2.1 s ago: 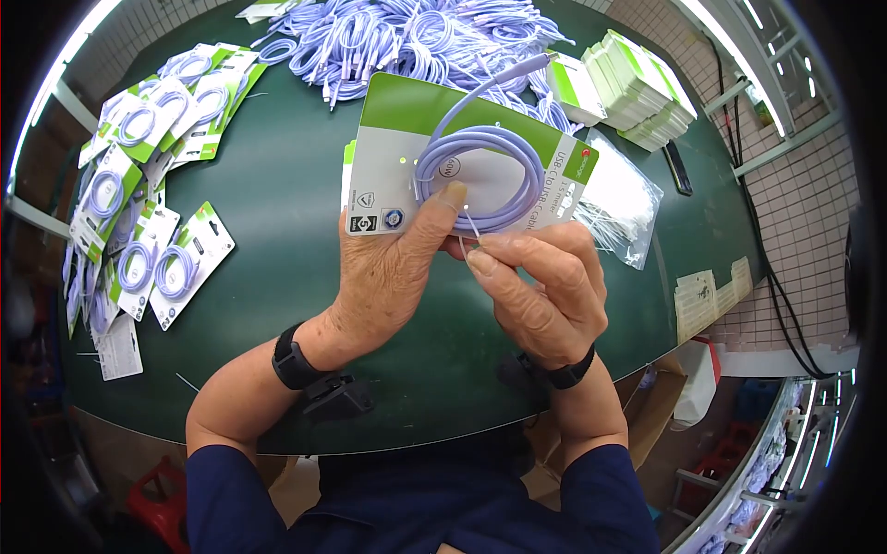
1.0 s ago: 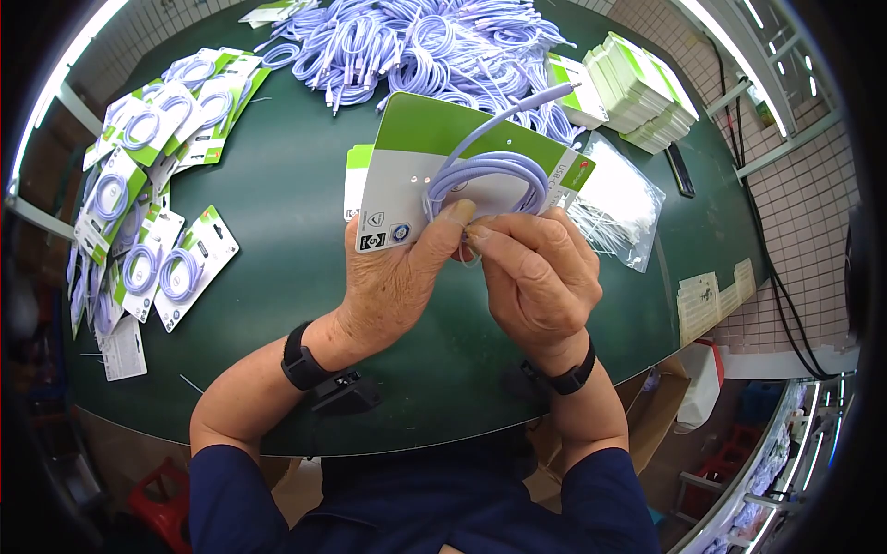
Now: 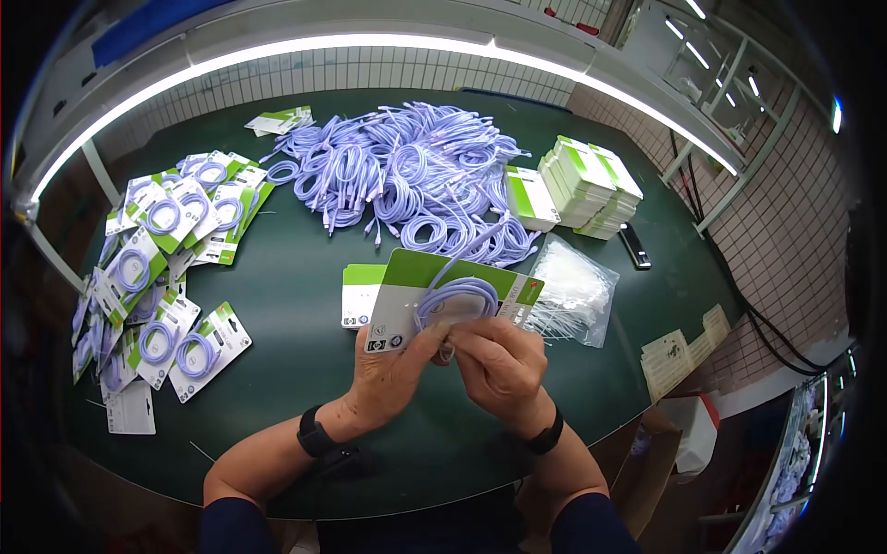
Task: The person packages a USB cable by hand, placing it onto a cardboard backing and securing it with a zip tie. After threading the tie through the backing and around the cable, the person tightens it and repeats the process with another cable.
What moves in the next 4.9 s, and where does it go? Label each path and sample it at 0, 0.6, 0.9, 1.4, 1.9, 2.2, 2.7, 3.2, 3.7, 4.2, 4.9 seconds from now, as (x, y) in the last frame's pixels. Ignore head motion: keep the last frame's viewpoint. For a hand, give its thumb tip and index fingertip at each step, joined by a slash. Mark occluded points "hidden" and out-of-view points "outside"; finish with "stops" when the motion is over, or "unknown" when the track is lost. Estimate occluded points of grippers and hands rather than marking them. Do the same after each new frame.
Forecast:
green and white backing card: (450, 299) (445, 296) (462, 311) (472, 331) (473, 340) (461, 354) (433, 321) (411, 363) (415, 357) (410, 349) (411, 346)
coiled lavender USB cable: (456, 306) (449, 304) (459, 322) (470, 342) (471, 350) (463, 370) (426, 329) (404, 370) (412, 363) (407, 358) (408, 355)
white zip tie: (445, 349) (442, 342) (446, 352) (445, 370) (461, 348) (472, 334) (451, 335) (433, 336) (415, 336) (405, 337) (405, 335)
left hand: (437, 327)/(443, 316) (431, 317)/(437, 304) (440, 327)/(444, 302) (452, 345)/(452, 316) (456, 354)/(458, 317) (449, 355)/(449, 327) (424, 343)/(417, 317) (383, 358)/(393, 303) (388, 354)/(407, 324) (386, 357)/(392, 347) (387, 349)/(393, 344)
right hand: (453, 339)/(455, 334) (468, 333)/(472, 328) (530, 306)/(523, 291) (497, 342)/(470, 337) (472, 308)/(470, 311) (482, 312)/(486, 319) (489, 319)/(481, 304) (438, 351)/(434, 339) (429, 354)/(434, 344) stops

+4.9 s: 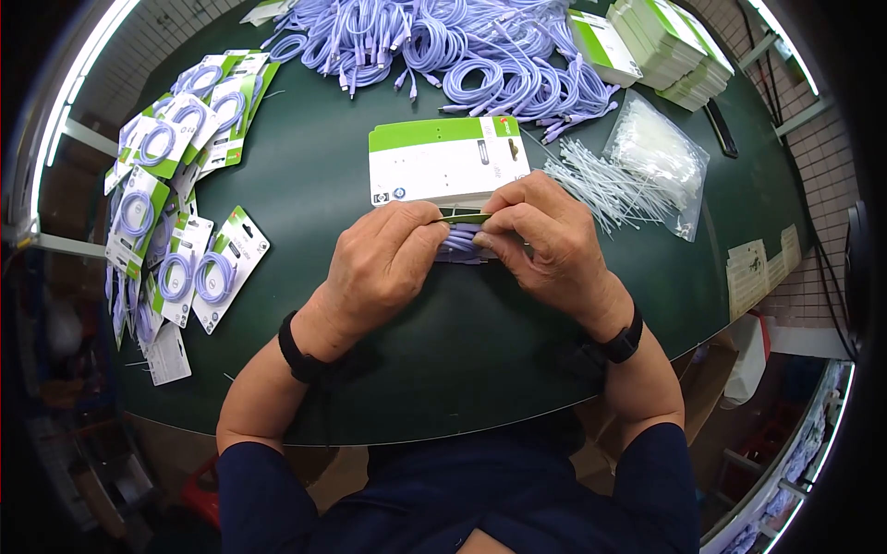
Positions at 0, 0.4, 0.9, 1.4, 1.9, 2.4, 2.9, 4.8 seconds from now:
green and white backing card: (462, 230) (466, 232) (489, 250) (489, 257) (497, 262) (498, 283) (507, 288) (510, 285)
coiled lavender USB cable: (459, 244) (447, 244) (463, 258) (462, 259) (474, 269) (487, 288) (498, 297) (495, 293)
white zip tie: (453, 213) hidden hidden hidden hidden hidden (475, 245) (493, 248)
white zip tie: hidden hidden hidden hidden hidden (626, 157) (554, 225) (504, 175)
left hand: (429, 235)/(435, 228) (422, 230)/(424, 218) (423, 247)/(434, 241) (425, 246)/(439, 240) (438, 254)/(453, 251) (464, 286)/(466, 279) (464, 301)/(470, 289) (466, 292)/(471, 284)
right hand: (488, 234)/(497, 223) (589, 182)/(598, 177) (597, 182)/(594, 182) (574, 179)/(572, 174) (591, 171)/(585, 168) (619, 149)/(625, 150) (561, 166)/(558, 172) (514, 199)/(512, 199)

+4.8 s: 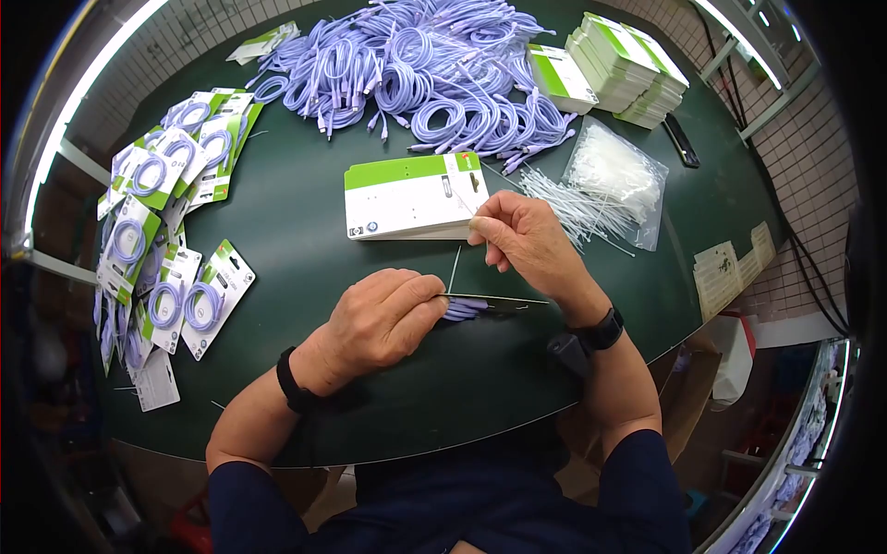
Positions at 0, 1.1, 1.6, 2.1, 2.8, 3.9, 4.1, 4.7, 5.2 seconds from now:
green and white backing card: (471, 301) (474, 296) (475, 294) (477, 296) (473, 296) (439, 293) (439, 295) (437, 299) (436, 302)
coiled lavender USB cable: (459, 309) (461, 305) (464, 303) (464, 306) (458, 306) (433, 298) stops
white zip tie: (464, 205) (457, 237) (460, 258) (456, 290) (450, 281) (426, 244) stops
left hand: (433, 309)/(436, 301) (435, 301)/(440, 296) (436, 299)/(441, 294) (440, 297)/(440, 295) (429, 298)/(427, 294) (414, 282)/(418, 267) stops
right hand: (473, 226)/(473, 227) (452, 246)/(455, 247) (452, 272)/(456, 266) (454, 267)/(453, 267) (455, 257)/(449, 258) (437, 260)/(432, 242) (436, 260)/(433, 247) (429, 236)/(436, 233) (434, 235)/(438, 232)

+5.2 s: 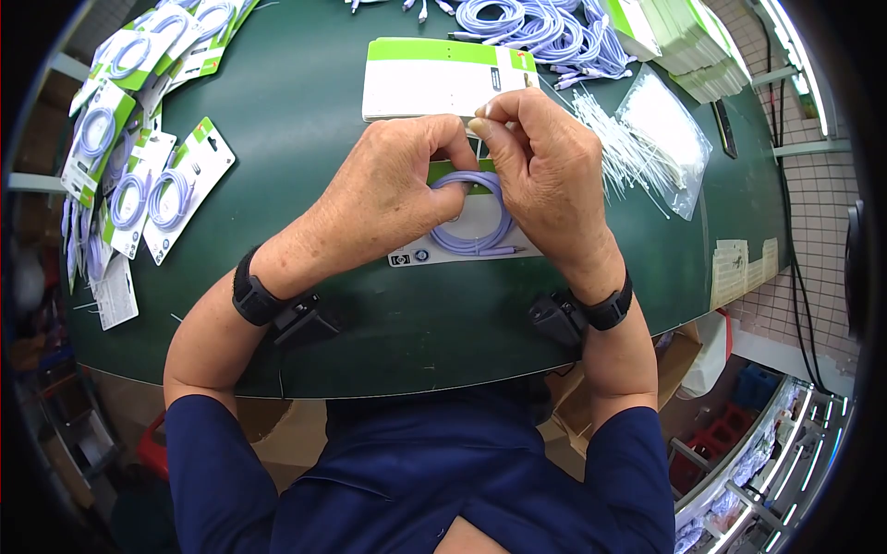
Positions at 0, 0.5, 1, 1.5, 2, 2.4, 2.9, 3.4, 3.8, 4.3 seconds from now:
green and white backing card: (471, 211) (466, 212) (465, 210) (462, 211) (459, 201) (452, 193) (445, 194) (445, 194) (445, 197) (443, 205)
coiled lavender USB cable: (470, 212) (467, 210) (463, 213) (457, 214) (458, 202) (450, 195) (442, 196) (444, 198) (444, 200) (440, 207)
white zip tie: (482, 127) (473, 135) (478, 130) (481, 200) (477, 176) (474, 180) (469, 174) (468, 173) (466, 170) (457, 175)
left hand: (450, 185)/(459, 167) (445, 181)/(454, 166) (445, 186)/(451, 169) (444, 182)/(450, 162) (442, 175)/(455, 161) (425, 168)/(444, 154) (418, 168)/(441, 153) (420, 166)/(441, 150) (420, 169)/(441, 154) (426, 174)/(443, 162)
right hand: (487, 125)/(496, 120) (488, 136)/(491, 123) (479, 154)/(475, 127) (475, 190)/(455, 168) (487, 207)/(469, 180) (476, 194)/(485, 185) (470, 188)/(506, 196) (466, 186)/(499, 189) (463, 185)/(486, 193) (469, 202)/(467, 200)

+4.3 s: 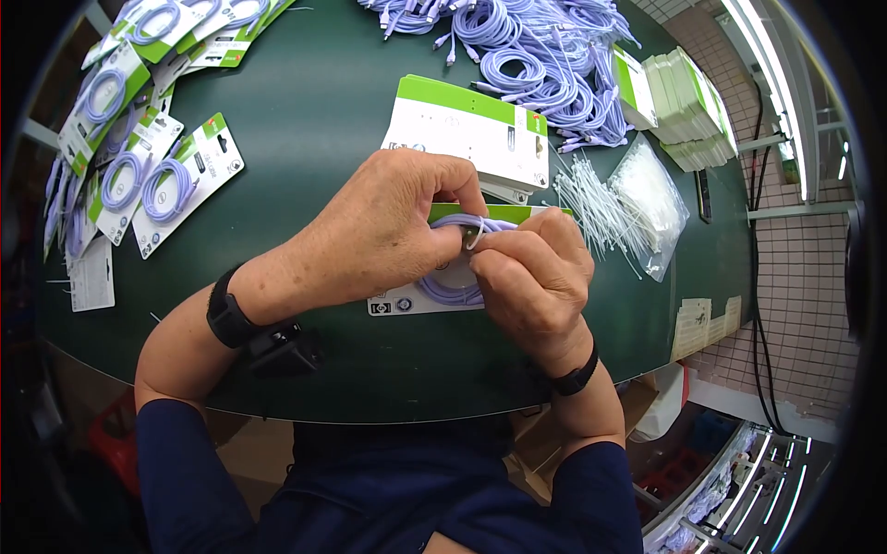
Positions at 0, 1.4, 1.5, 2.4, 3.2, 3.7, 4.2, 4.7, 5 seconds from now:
green and white backing card: (460, 259) (520, 307) (518, 304) (510, 265) (521, 171) (521, 168) (495, 240) (497, 208) (488, 210)
coiled lavender USB cable: (457, 260) (493, 306) (493, 303) (488, 265) (497, 198) (497, 190) (491, 245) (501, 218) (490, 218)
white zip tie: (478, 234) (493, 254) (502, 242) (501, 217) hidden hidden hidden hidden hidden
left hand: (449, 228)/(465, 219) (465, 275)/(504, 271) (467, 281)/(513, 273) (465, 258)/(496, 238) (483, 168)/(478, 97) (487, 201)/(489, 166) (472, 255)/(500, 199) (502, 189)/(480, 123) (488, 194)/(474, 159)
right hand: (483, 259)/(487, 259) (504, 252)/(509, 242) (513, 239)/(517, 234) (536, 213)/(534, 210) (520, 217)/(503, 185) (521, 209)/(510, 180) (494, 263)/(507, 183) (530, 218)/(536, 178) (520, 220)/(529, 185)

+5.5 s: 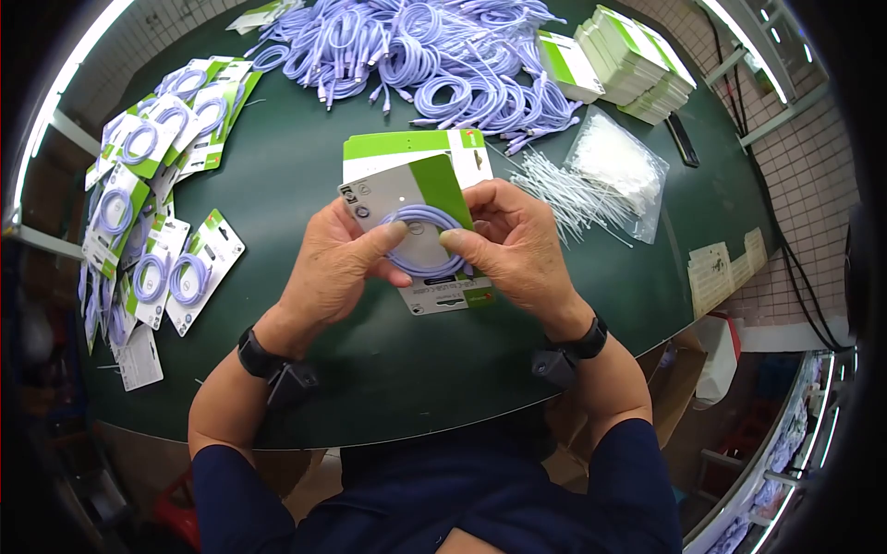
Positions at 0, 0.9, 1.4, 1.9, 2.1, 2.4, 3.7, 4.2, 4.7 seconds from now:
green and white backing card: (420, 235) (308, 130) (363, 177) (369, 184) (368, 184) (370, 193) (373, 206) (372, 203) (370, 217)
coiled lavender USB cable: (423, 241) (330, 152) hidden hidden hidden hidden hidden hidden hidden
white zip tie: hidden hidden (292, 106) (306, 121) hidden hidden (356, 157) (357, 165) (360, 156)
white zip tie: hidden hidden hidden (399, 116) (398, 111) (409, 130) (415, 160) (411, 162) (412, 169)
white zip tie: hidden (511, 202) (510, 154) (520, 182) (508, 177) (502, 223) (474, 292) (484, 277) (468, 258)
left hand: (403, 217)/(406, 197) (269, 161)/(295, 137) (377, 212)/(357, 183) (397, 229)/(367, 217) (394, 228)/(363, 214) (396, 238)/(368, 229) (388, 255)/(379, 245) (401, 259)/(380, 246) (396, 263)/(382, 258)
right hand: (447, 240)/(447, 204) (516, 204)/(525, 201) (525, 172)/(522, 162) (511, 203)/(507, 193) (508, 188)/(508, 179) (496, 244)/(503, 232) (470, 308)/(478, 292) (460, 287)/(478, 274) (450, 260)/(459, 245)

